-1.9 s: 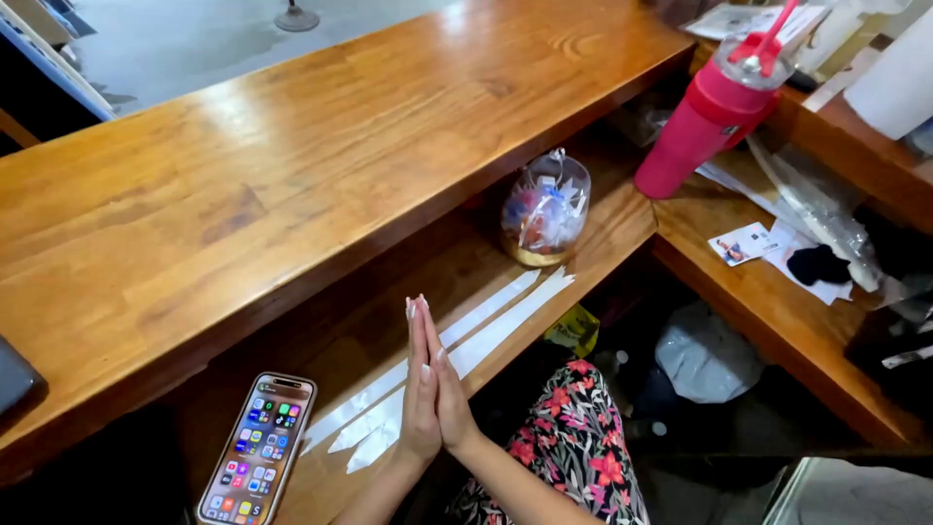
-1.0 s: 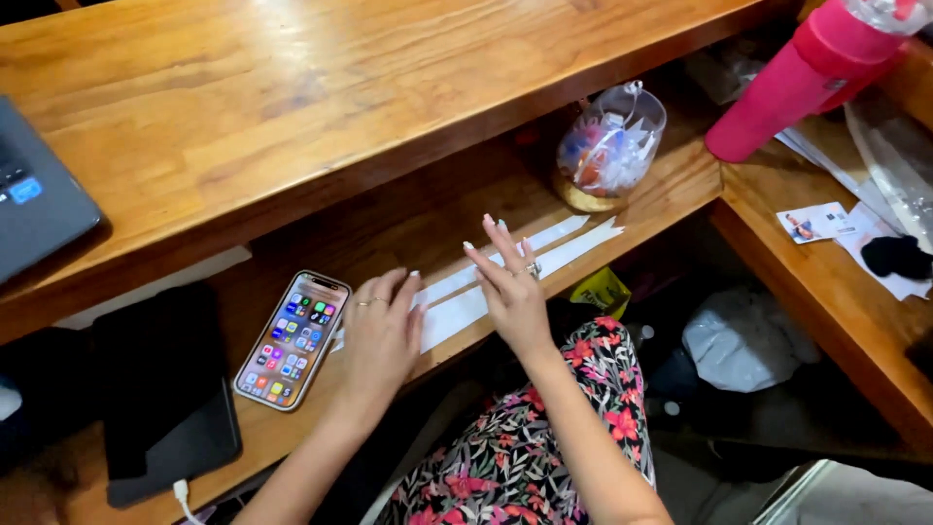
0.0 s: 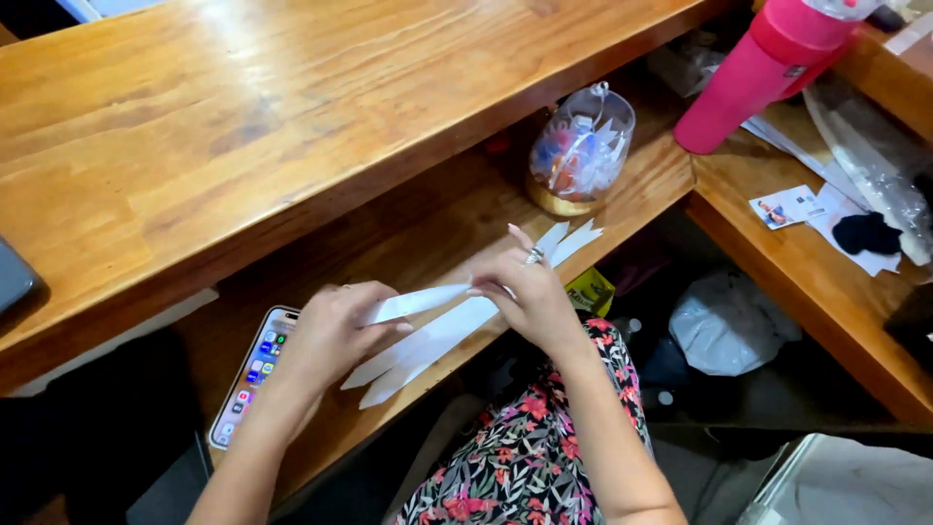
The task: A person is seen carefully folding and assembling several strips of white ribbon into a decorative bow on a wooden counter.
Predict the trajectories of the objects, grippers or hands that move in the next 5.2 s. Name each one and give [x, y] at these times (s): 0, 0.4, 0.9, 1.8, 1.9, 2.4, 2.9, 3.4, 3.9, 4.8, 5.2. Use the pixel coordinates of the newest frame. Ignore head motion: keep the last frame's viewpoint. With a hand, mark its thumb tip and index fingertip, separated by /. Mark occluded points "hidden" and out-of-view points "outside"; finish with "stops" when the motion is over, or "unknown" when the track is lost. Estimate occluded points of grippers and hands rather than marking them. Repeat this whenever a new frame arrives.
white ribbon pull bow: [459, 292] [470, 326] [418, 304] [457, 271] [453, 274] [449, 282] [453, 286] [433, 297] [428, 303] [431, 297] [438, 301]
left hand: [406, 324]/[402, 300] [399, 279]/[406, 264] [383, 271]/[388, 270] [439, 307]/[433, 297] [439, 306]/[438, 297] [424, 289]/[430, 290] [436, 295]/[435, 293] [408, 283]/[411, 283] [402, 281]/[401, 280] [392, 278]/[392, 276] [390, 275]/[392, 273]
right hand: [471, 289]/[472, 283] [458, 337]/[462, 325] [441, 301]/[421, 303] [435, 300]/[440, 302] [434, 304]/[437, 307] [444, 299]/[446, 302] [442, 304]/[444, 306] [446, 323]/[448, 316] [433, 324]/[432, 316] [437, 321]/[449, 296] [443, 313]/[437, 306]

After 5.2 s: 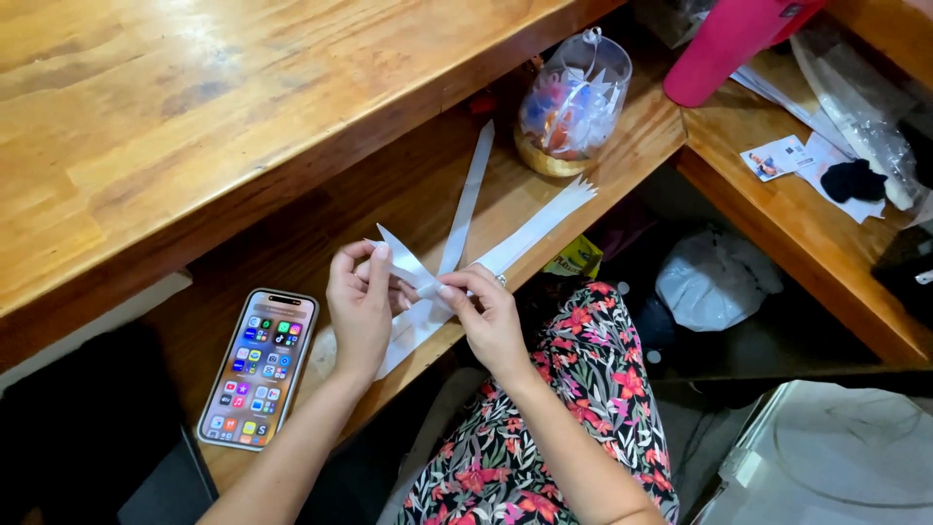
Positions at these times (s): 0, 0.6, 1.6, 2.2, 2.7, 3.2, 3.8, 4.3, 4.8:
white ribbon pull bow: [445, 271] [448, 259] [460, 252] [466, 251] [467, 251] [470, 222] [458, 232] [448, 250] [463, 249]
left hand: [381, 251]/[382, 248] [418, 270]/[432, 264] [442, 266]/[434, 271] [455, 260]/[430, 261] [462, 266]/[449, 271] [398, 304]/[387, 303] [452, 271]/[443, 273] [438, 260]/[436, 260] [404, 268]/[407, 273]
right hand: [441, 287]/[434, 280] [455, 273]/[447, 276] [444, 266]/[414, 265] [358, 297]/[309, 287] [330, 314]/[309, 314] [380, 280]/[344, 283] [441, 259]/[439, 252] [432, 268]/[434, 264] [428, 278]/[425, 273]

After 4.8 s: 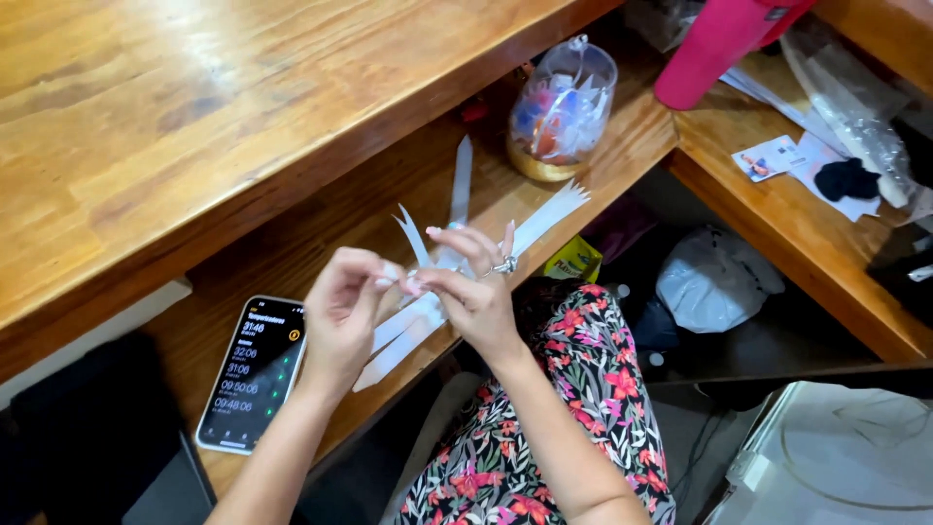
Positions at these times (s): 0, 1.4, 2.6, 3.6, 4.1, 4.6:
white ribbon pull bow: [449, 255] [389, 265] [457, 260] [433, 241] [429, 230] [405, 234]
left hand: [390, 275]/[393, 280] [407, 292]/[407, 295] [442, 279]/[451, 275] [430, 250]/[434, 251] [427, 248]/[440, 247] [406, 253]/[410, 223]
right hand: [417, 284]/[414, 280] [455, 299]/[454, 289] [457, 295]/[440, 298] [433, 347]/[436, 355] [532, 173]/[518, 167] [501, 196]/[516, 163]

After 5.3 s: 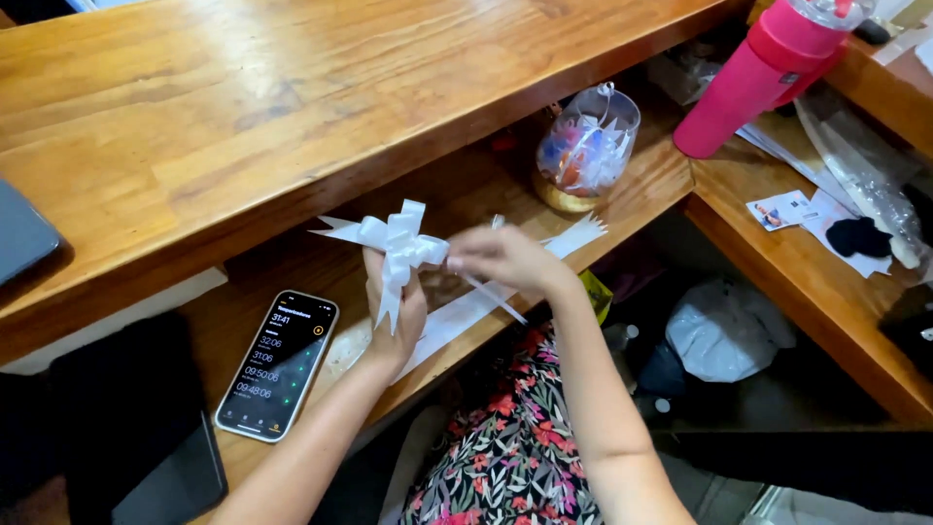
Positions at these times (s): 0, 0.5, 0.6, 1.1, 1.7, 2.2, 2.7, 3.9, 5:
white ribbon pull bow: [399, 244] [425, 253] [425, 251] [427, 243] [464, 258] [518, 271] [472, 251] [486, 205] [495, 202]
left hand: [408, 261]/[399, 237] [420, 268]/[423, 263] [419, 267]/[422, 268] [434, 263]/[434, 264] [448, 284]/[447, 298] [448, 270]/[448, 266] [385, 240]/[344, 205] [455, 269]/[444, 238] [470, 309]/[457, 289]
right hand: [455, 264]/[446, 255] [484, 244]/[493, 222] [464, 262]/[465, 222] [544, 248]/[545, 232] [452, 275]/[456, 258] [509, 273]/[516, 258] [480, 257]/[476, 251] [479, 226]/[461, 210] [482, 293]/[493, 284]

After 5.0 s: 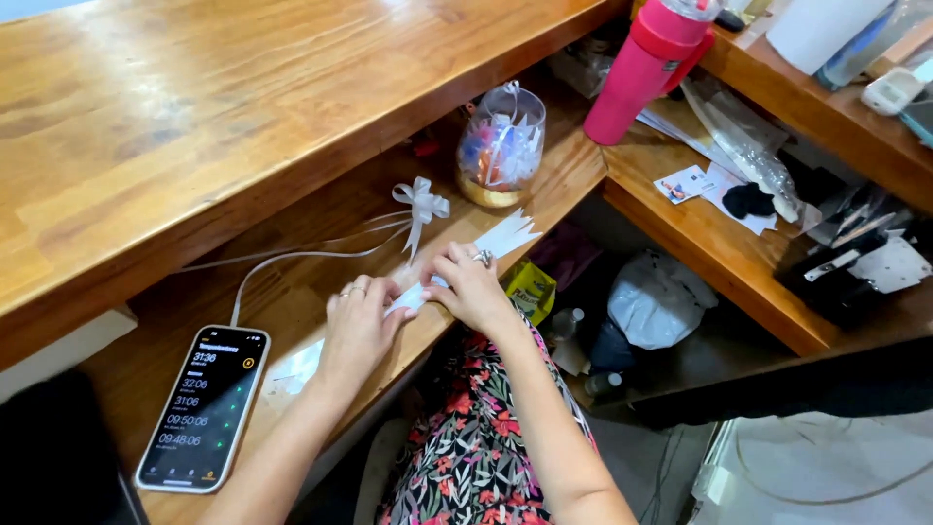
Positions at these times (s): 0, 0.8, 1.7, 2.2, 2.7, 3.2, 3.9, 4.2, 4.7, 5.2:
left hand: [411, 312]/[395, 294] [403, 303]/[398, 296] [387, 290]/[384, 292] [400, 304]/[390, 293] [392, 293]/[386, 297] stops
right hand: [420, 294]/[430, 284] [420, 282]/[428, 275] [435, 277]/[435, 250] [419, 282]/[428, 280] [424, 279]/[425, 256] [475, 252]/[499, 222] [498, 237]/[521, 227] [498, 237]/[519, 232] [496, 237]/[520, 225] [496, 235]/[507, 215]

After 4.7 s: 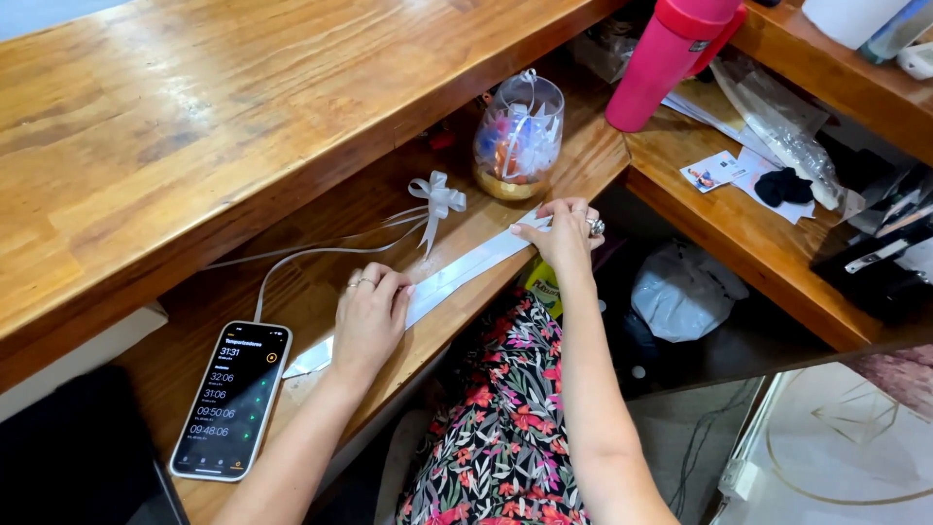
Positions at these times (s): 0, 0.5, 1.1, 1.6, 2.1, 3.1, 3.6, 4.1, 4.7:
white ribbon strip: [426, 287] [427, 288] [431, 283] [437, 280] [435, 281] [413, 285] [411, 273] [455, 275] [397, 277]
left hand: [409, 288]/[405, 290] [409, 289]/[406, 288] [432, 308]/[416, 276] [443, 298]/[433, 258] [418, 290]/[426, 271] [406, 270]/[401, 275] [384, 264]/[378, 261] [411, 290]/[418, 270] [425, 300]/[420, 267]
right hand: [515, 230]/[539, 217] [515, 228]/[526, 207] [539, 210]/[538, 214] [457, 261]/[461, 245] [410, 297]/[414, 257] [422, 270]/[416, 275] [416, 289]/[424, 282] [514, 256]/[488, 269] [407, 285]/[411, 276]

